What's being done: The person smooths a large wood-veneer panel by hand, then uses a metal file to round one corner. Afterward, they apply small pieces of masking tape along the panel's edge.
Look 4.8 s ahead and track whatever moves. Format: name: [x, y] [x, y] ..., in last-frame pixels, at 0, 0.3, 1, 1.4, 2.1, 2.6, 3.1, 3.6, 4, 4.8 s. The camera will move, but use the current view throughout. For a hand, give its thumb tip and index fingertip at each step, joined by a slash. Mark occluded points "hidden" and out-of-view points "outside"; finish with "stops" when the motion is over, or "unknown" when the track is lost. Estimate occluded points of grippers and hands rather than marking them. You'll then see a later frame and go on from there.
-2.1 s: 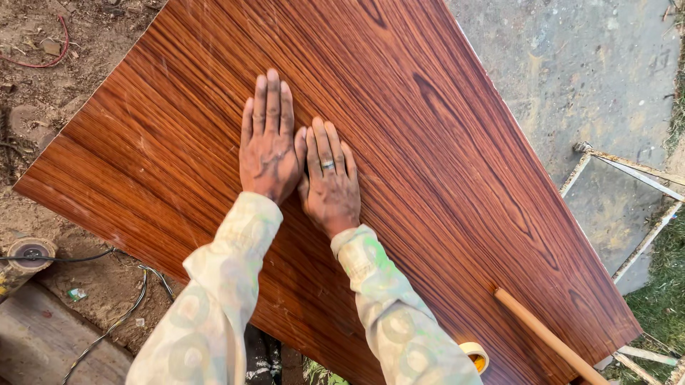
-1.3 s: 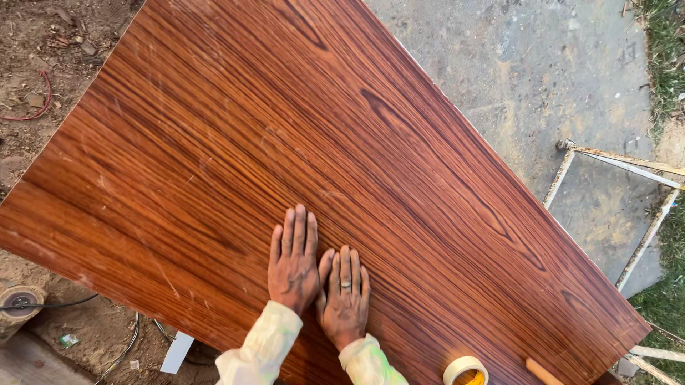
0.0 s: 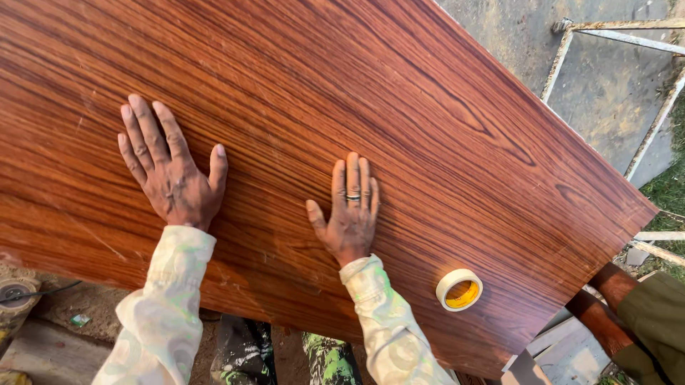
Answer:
left hand: [222, 137]/[156, 96] [208, 213]/[148, 184] [222, 230]/[164, 203] [217, 228]/[154, 205] [314, 244]/[290, 205] [392, 284]/[404, 252] [281, 221]/[290, 182] [138, 173]/[104, 130] [187, 204]/[143, 172] [372, 289]/[378, 254]
right hand: [304, 194]/[341, 151] [367, 237]/[408, 201] [237, 188]/[287, 138] [80, 179]/[107, 101] [305, 256]/[327, 212] [385, 290]/[410, 256] [272, 230]/[306, 188] [79, 175]/[97, 109] [143, 220]/[147, 160] [370, 296]/[379, 265]

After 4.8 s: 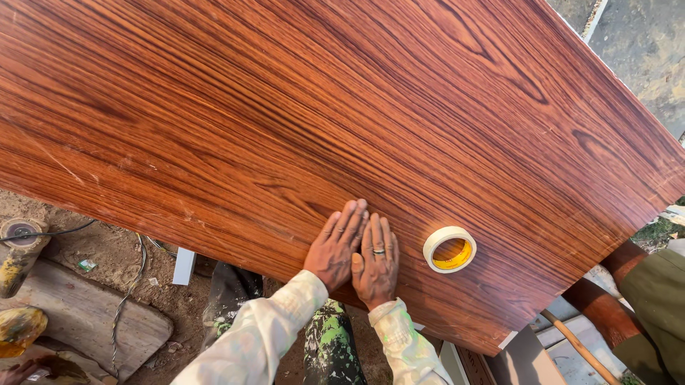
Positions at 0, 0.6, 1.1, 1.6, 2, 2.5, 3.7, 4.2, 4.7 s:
flat metal file with black and yellow handle: hidden hidden hidden outside outside outside outside [12, 115] [58, 243]
left hand: [359, 243]/[368, 207] [291, 210]/[294, 169] [183, 172]/[142, 131] [111, 142]/[27, 114] [227, 213]/[158, 203] [218, 203]/[214, 219] [22, 136]/outside [101, 151]/[104, 153] [151, 269]/[166, 276]
right hand: [356, 250]/[369, 219] [279, 221]/[304, 182] [157, 181]/[173, 131] [83, 157]/[83, 99] [225, 222]/[226, 175] [129, 147]/[100, 87] [148, 110]/[102, 31] [141, 155]/[118, 86] [124, 150]/[92, 86]

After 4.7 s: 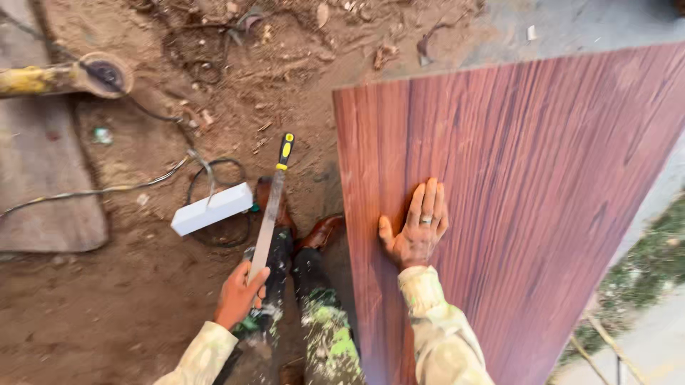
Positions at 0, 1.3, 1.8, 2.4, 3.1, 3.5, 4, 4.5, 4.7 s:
flat metal file with black and yellow handle: [269, 216] [362, 378] [478, 384] [673, 336] outside outside outside outside [651, 235]
left hand: [272, 264]/[268, 272] [275, 370]/[266, 374] [467, 269]/[471, 216] [448, 258]/[465, 179] [442, 262]/[448, 188] stops
right hand: [382, 213]/[423, 183] outside/[422, 380] [438, 383]/[458, 356] [585, 316]/[585, 286] [619, 245]/[617, 219] [617, 246]/[613, 221] [625, 215]/[622, 193] [599, 263]/[605, 237] [582, 229]/[584, 211]

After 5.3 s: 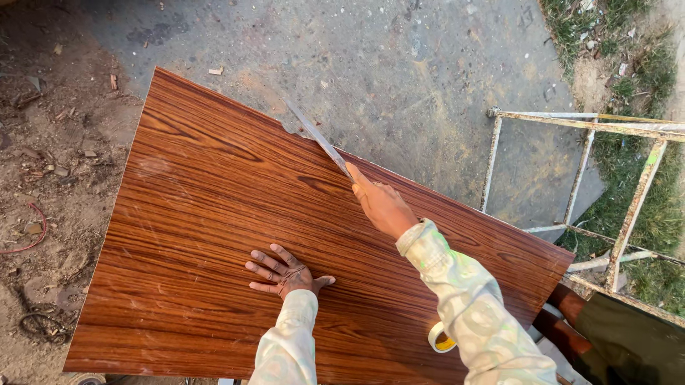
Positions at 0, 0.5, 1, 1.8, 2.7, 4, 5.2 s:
flat metal file with black and yellow handle: [346, 171] [360, 148] [371, 162] [402, 182] [427, 197] [451, 212] [492, 215]
left hand: [335, 276]/[268, 243] [332, 275]/[265, 241] [330, 278]/[263, 244] [326, 277]/[256, 243] [320, 274]/[251, 241] [391, 277]/[340, 234] [383, 279]/[336, 234]
right hand: [353, 188]/[349, 159] [368, 174]/[366, 147] [378, 183]/[372, 158] [408, 200]/[404, 176] [435, 216]/[431, 193] [461, 233]/[455, 211] [496, 230]/[494, 212]

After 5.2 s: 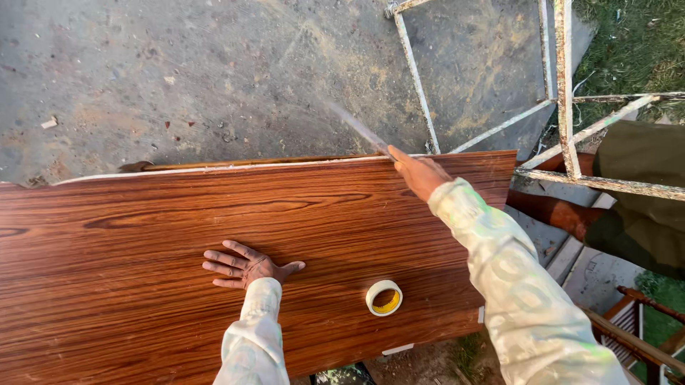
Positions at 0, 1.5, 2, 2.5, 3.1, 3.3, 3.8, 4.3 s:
flat metal file with black and yellow handle: [385, 149] [429, 162] [447, 164] [440, 162] [464, 176] [463, 180] [459, 168] [473, 191]
left hand: [301, 263]/[220, 241] [296, 259]/[213, 241] [296, 260]/[212, 241] [292, 260]/[208, 242] [292, 260]/[210, 240] [291, 260]/[206, 242] stops
right hand: [394, 165]/[387, 143] [440, 181]/[434, 158] [460, 189]/[456, 168] [451, 183]/[446, 161] [480, 202]/[478, 182] [473, 199]/[470, 180] [468, 187]/[465, 169] [482, 214]/[482, 197]

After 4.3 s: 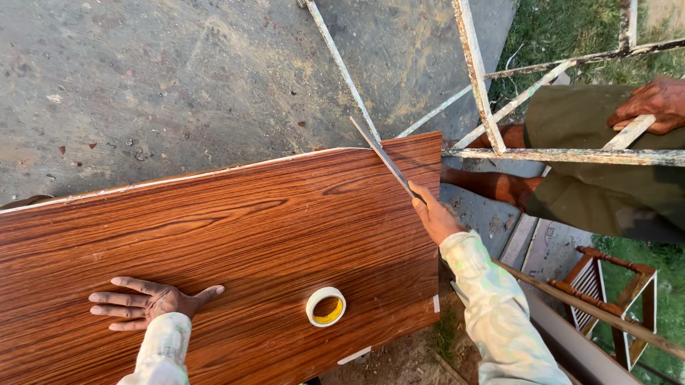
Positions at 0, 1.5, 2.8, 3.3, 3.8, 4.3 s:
flat metal file with black and yellow handle: [402, 180] [419, 186] [418, 192] [406, 162] [427, 208] [422, 185]
left hand: [216, 282]/[102, 276] [218, 281]/[107, 278] [211, 282]/[95, 277] [209, 284]/[90, 279] [204, 283]/[91, 280] [202, 287]/[85, 279]
right hand: [413, 203]/[412, 184] [432, 208]/[427, 191] [425, 209]/[425, 195] [410, 177]/[412, 163] [436, 226]/[436, 208] [430, 203]/[430, 190]

